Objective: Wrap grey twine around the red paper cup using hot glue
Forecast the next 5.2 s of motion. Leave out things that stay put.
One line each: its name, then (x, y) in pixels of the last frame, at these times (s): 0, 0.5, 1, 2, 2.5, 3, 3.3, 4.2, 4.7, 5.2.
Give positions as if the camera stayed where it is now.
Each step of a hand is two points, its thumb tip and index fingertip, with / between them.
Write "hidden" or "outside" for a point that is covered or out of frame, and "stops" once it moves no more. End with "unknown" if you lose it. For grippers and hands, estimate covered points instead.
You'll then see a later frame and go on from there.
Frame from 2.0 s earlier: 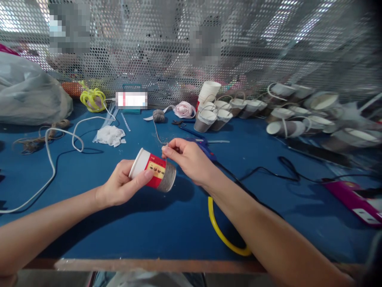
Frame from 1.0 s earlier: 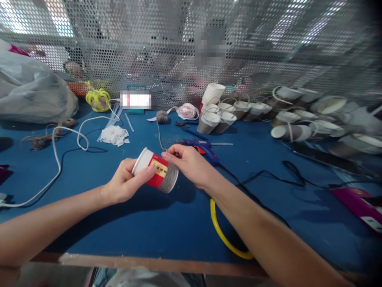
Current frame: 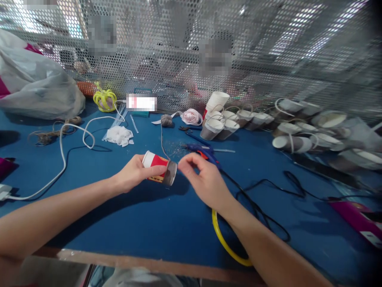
blue hot glue gun: (206, 154) (206, 154) (206, 154) (202, 170) (202, 173) (202, 178) (202, 177) (201, 178) (199, 181) (198, 181)
left hand: (167, 168)/(166, 168) (169, 171)/(164, 177) (165, 168)/(163, 173) (161, 162)/(159, 173) (161, 163)/(160, 172) (161, 163)/(162, 171) stops
right hand: (178, 162)/(179, 170) (173, 166)/(157, 164) (213, 146)/(218, 152) (191, 181)/(202, 192) (193, 182)/(204, 192) (204, 191)/(194, 191) (199, 190)/(193, 190) (196, 183)/(192, 189) (198, 184)/(193, 190) (195, 186)/(191, 187)

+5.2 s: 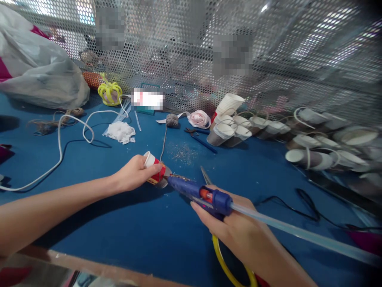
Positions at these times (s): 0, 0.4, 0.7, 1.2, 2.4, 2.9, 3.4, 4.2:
blue hot glue gun: (202, 195) (202, 194) (201, 197) (205, 187) (207, 182) (205, 181) (205, 181) (207, 189)
left hand: (163, 166)/(165, 174) (163, 165)/(164, 175) (162, 165)/(165, 174) (163, 168)/(160, 178) (162, 171)/(156, 182) (161, 171)/(152, 182) (161, 171)/(154, 183) (163, 169)/(162, 178)
right hand: (198, 197)/(193, 198) (199, 198)/(194, 199) (199, 199)/(192, 200) (199, 193)/(198, 199) (197, 190)/(215, 218) (195, 189)/(215, 217) (196, 189)/(215, 217) (196, 198)/(210, 221)

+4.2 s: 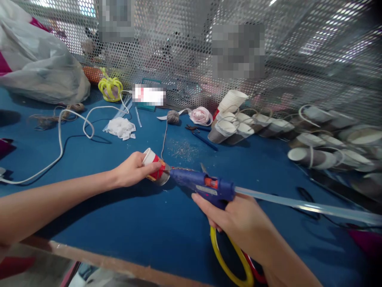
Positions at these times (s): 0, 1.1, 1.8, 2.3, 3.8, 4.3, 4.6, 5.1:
red paper cup: (155, 167) (155, 167) (156, 168) (157, 164) (156, 169) (161, 176) stops
blue hot glue gun: (206, 184) (205, 186) (204, 176) (219, 148) hidden hidden (210, 154) (210, 154)
grey twine: (165, 140) (165, 140) (165, 140) (165, 140) (181, 155) (178, 157) (177, 157) (172, 149)
left hand: (162, 164)/(161, 174) (163, 164)/(163, 172) (161, 165)/(155, 176) (161, 163)/(148, 174) (164, 159)/(157, 167) (168, 174)/(165, 180) (166, 178)/(160, 188) (160, 181)/(149, 193)
right hand: (194, 193)/(208, 215) (198, 190)/(195, 194) (192, 185)/(208, 203) (209, 152)/(212, 157) (193, 137)/(189, 144) (182, 142)/(182, 149) (178, 145)/(177, 153) (171, 151)/(171, 160)

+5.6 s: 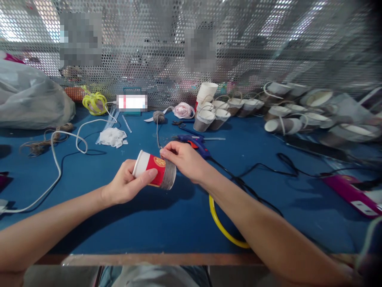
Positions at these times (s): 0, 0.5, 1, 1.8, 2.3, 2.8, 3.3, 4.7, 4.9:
red paper cup: (155, 171) (154, 171) (148, 159) (150, 161) (153, 166) (153, 166) (150, 165) stops
blue hot glue gun: (198, 143) (198, 143) (198, 143) (198, 143) (198, 143) (198, 143) (195, 140) (187, 158) (187, 159)
grey twine: (159, 144) (158, 141) (157, 135) (153, 139) stops
left hand: (156, 171)/(154, 183) (156, 166)/(158, 175) (151, 149)/(157, 153) (155, 153)/(155, 158) (160, 158)/(157, 169) (157, 159)/(154, 168) (154, 159)/(146, 171) (154, 157)/(147, 167) (155, 157)/(147, 167)
right hand: (159, 150)/(163, 157) (159, 152)/(163, 159) (155, 154)/(166, 164) (158, 174)/(165, 177) (168, 162)/(157, 161) (191, 136)/(198, 139) (199, 148)/(199, 147) (181, 170)/(195, 184) (181, 171)/(190, 182)

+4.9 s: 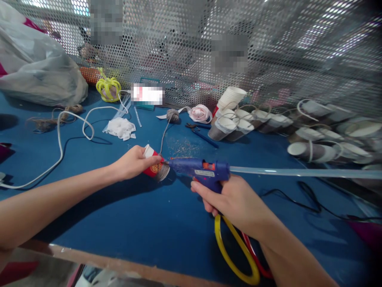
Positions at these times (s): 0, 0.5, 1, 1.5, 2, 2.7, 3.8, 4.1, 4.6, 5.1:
right hand: (191, 181)/(200, 196) (191, 181)/(200, 195) (191, 182)/(202, 199) (191, 185)/(200, 196) (191, 186)/(205, 201) (191, 185)/(209, 211) unknown

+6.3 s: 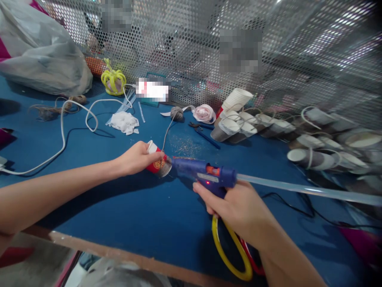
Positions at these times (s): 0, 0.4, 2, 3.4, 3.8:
blue hot glue gun: (208, 174) (204, 168) (204, 178) (212, 166) (224, 146)
right hand: (195, 182)/(196, 189) (192, 177)/(198, 187) (194, 187)/(197, 193) (198, 176)/(210, 195) (214, 150)/(218, 158)

